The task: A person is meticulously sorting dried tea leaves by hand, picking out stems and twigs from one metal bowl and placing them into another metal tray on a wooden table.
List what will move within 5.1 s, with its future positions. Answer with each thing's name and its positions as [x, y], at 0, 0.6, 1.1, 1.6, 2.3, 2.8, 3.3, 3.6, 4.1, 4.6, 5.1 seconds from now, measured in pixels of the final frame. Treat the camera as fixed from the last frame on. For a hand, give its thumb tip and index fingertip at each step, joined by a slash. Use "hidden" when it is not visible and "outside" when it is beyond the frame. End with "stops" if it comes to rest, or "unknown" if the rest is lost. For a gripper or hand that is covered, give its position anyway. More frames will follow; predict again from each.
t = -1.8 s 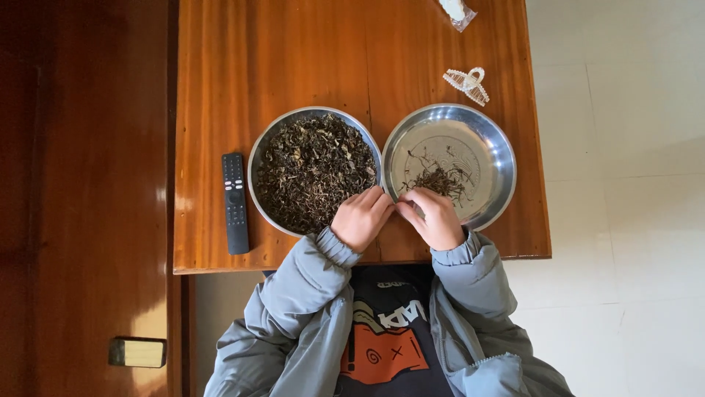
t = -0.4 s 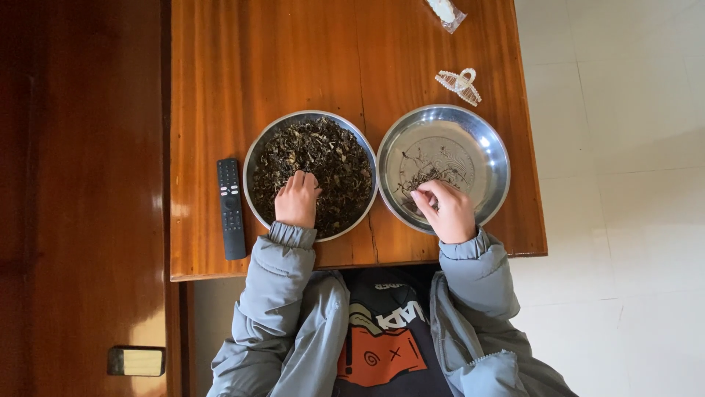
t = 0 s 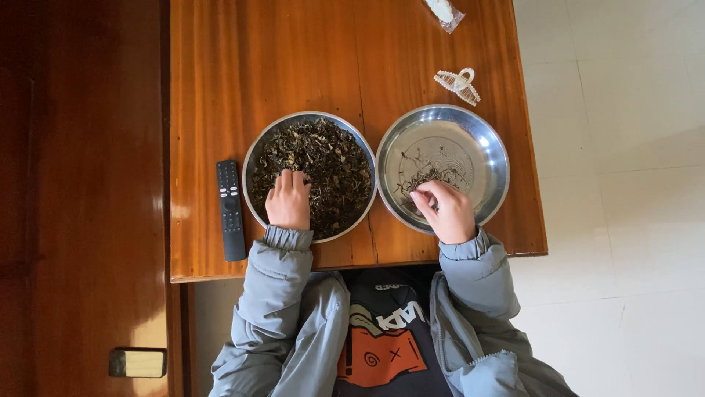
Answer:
dried tea stem: hidden hidden hidden hidden hidden hidden [318, 182] [329, 184] [329, 192] [334, 192] [338, 191]
left hand: [311, 187]/[302, 181] [308, 189]/[302, 189] [311, 189]/[303, 185] [320, 188]/[313, 184] [316, 183]/[313, 180] [315, 182]/[310, 183] [322, 185]/[318, 189] [329, 188]/[327, 188] [327, 194]/[329, 191] stops
right hand: [416, 191]/[419, 196] [415, 192]/[417, 196] [414, 192]/[417, 195] [414, 192]/[416, 195] [411, 191]/[415, 194] [411, 192]/[414, 193] [376, 199]/[378, 198] [341, 191]/[341, 183] [331, 194]/[332, 190] [335, 192]/[336, 194] [345, 189]/[344, 189]

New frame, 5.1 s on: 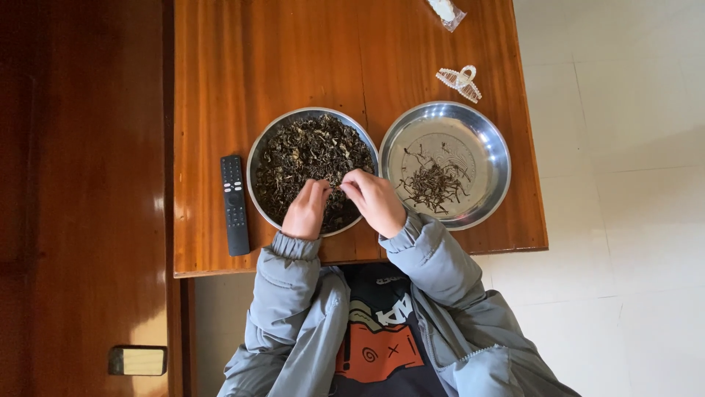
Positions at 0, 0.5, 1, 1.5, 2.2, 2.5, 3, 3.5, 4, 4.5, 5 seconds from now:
dried tea stem: [338, 186] [434, 172] hidden hidden hidden hidden hidden hidden hidden hidden hidden
dried tea stem: hidden hidden hidden hidden hidden [315, 175] [357, 188] [387, 179] [442, 164] hidden hidden
dried tea sprig: hidden hidden hidden hidden hidden hidden hidden [338, 180] [325, 183] stops
left hand: [331, 189]/[328, 187] [319, 189]/[311, 182] [318, 189]/[312, 187] [318, 190]/[311, 187] [317, 185]/[314, 183] [316, 185]/[315, 183] [351, 190]/[352, 189] [332, 184]/[337, 181] [324, 184]/[323, 181] [317, 180]/[317, 177] [320, 182]/[318, 174]
right hand: [346, 184]/[345, 184] [439, 173]/[438, 169] [421, 178]/[424, 171] [415, 180]/[419, 172] [404, 182]/[406, 175] [394, 184]/[396, 178] [363, 191]/[360, 184] [392, 180]/[391, 178] [445, 165]/[445, 167] [439, 167]/[446, 168] [401, 180]/[402, 178]

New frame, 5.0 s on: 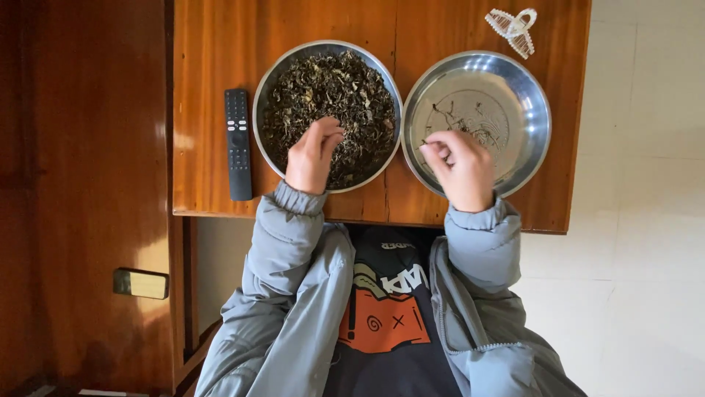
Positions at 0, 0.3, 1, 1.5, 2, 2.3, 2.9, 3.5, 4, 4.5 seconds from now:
dried tea sprig: [343, 131] [389, 152] [460, 134] hidden hidden hidden hidden hidden hidden hidden
left hand: [338, 133]/[336, 123] [384, 160]/[384, 154] [322, 151]/[311, 142] [323, 144]/[316, 143] [329, 137]/[320, 135] [334, 143]/[323, 137] [328, 151]/[316, 146] [327, 146]/[321, 140] [331, 147]/[319, 146] [333, 142]/[325, 143]
right hand: [429, 142]/[431, 139] [390, 156]/[392, 154] [464, 137]/[467, 144] [453, 140]/[458, 144] [443, 142]/[447, 146] [441, 143]/[444, 146] [438, 144]/[443, 146] [436, 145]/[441, 146] [436, 145]/[441, 148] [423, 150]/[427, 151]

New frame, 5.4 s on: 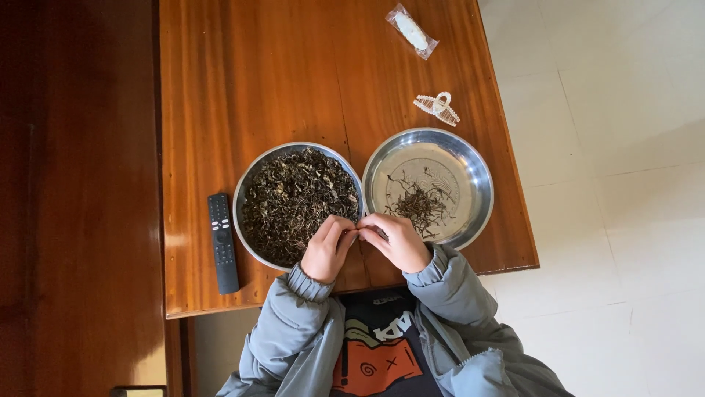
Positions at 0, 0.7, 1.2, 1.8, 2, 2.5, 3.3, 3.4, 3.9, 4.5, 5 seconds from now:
dried tea stem: [357, 228] [398, 206] hidden hidden hidden hidden hidden hidden hidden hidden hidden
dried tea stem: hidden hidden hidden hidden hidden hidden hidden hidden hidden [330, 205] [360, 221]
left hand: [357, 228]/[355, 227] [316, 221]/[306, 217] [305, 226]/[296, 219] [303, 214]/[296, 220] [306, 217]/[297, 211] [303, 215]/[295, 215] [287, 208]/[284, 203] [292, 212]/[288, 205] [293, 206]/[288, 209] [330, 209]/[329, 212] [357, 227]/[355, 226]
right hand: [362, 229]/[356, 225] [400, 206]/[400, 206] [412, 198]/[417, 201] [397, 206]/[400, 206] [395, 206]/[399, 207] [390, 210]/[394, 210] [387, 209]/[393, 209] [388, 210]/[393, 209] [388, 211]/[393, 210] [364, 221]/[366, 215] [361, 225]/[362, 223]

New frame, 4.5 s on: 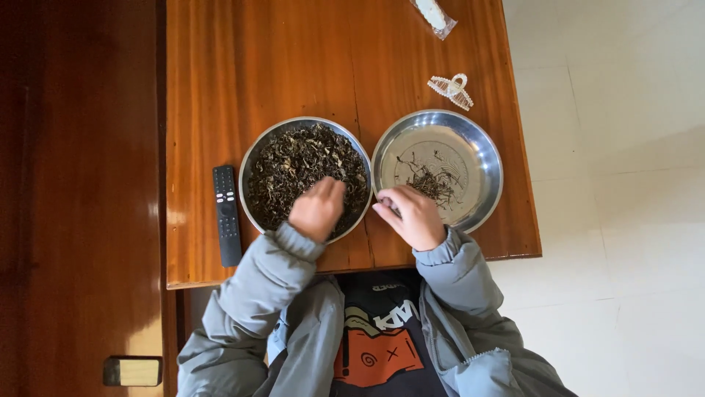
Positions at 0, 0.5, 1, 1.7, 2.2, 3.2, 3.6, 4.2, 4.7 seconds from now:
dried tea stem: [343, 185] [373, 202] [418, 186] hidden hidden hidden hidden hidden hidden
dried tea stem: hidden hidden hidden hidden hidden [314, 190] [321, 173] [416, 188] [429, 191]
left hand: [342, 189]/[341, 192] [369, 209]/[367, 207] [313, 200]/[302, 190] [316, 200]/[307, 194] [315, 201]/[309, 198] [314, 192]/[309, 191] [315, 174]/[316, 173] [409, 188]/[412, 186] [422, 187]/[423, 187]
right hand: [378, 202]/[380, 197] [375, 206]/[376, 204] [421, 188]/[423, 183] [409, 192]/[410, 189] [406, 193]/[407, 191] [402, 196]/[403, 194] [401, 201]/[400, 196] [419, 188]/[420, 182] [428, 192]/[431, 190]

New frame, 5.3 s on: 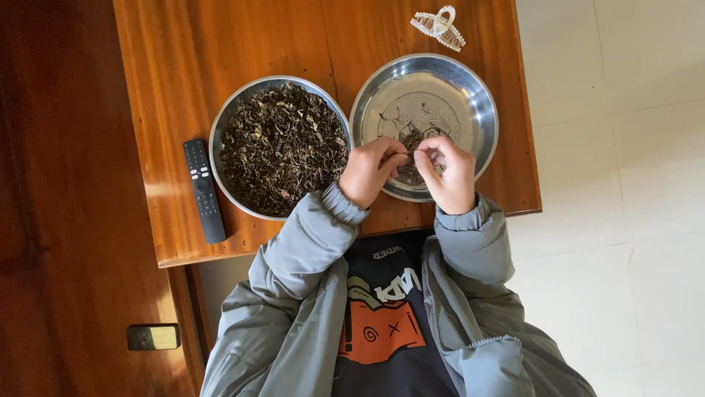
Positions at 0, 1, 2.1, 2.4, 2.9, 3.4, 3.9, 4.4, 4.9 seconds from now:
dried tea stem: hidden hidden hidden hidden [286, 148] [289, 153] [319, 156] [387, 157] [397, 158]
left hand: [401, 152]/[402, 150] [293, 158]/[280, 156] [287, 155]/[281, 152] [284, 155]/[282, 152] [283, 155]/[284, 150] [287, 155]/[285, 155] [314, 157]/[317, 157] [384, 157]/[386, 155] [394, 159]/[394, 154]
right hand: [419, 149]/[419, 149] [392, 145]/[392, 146] [381, 155]/[381, 156] [378, 157]/[379, 158] [375, 159]/[376, 159] [372, 159]/[373, 160] [365, 164]/[364, 158] [389, 157]/[385, 156] [402, 156]/[397, 159]

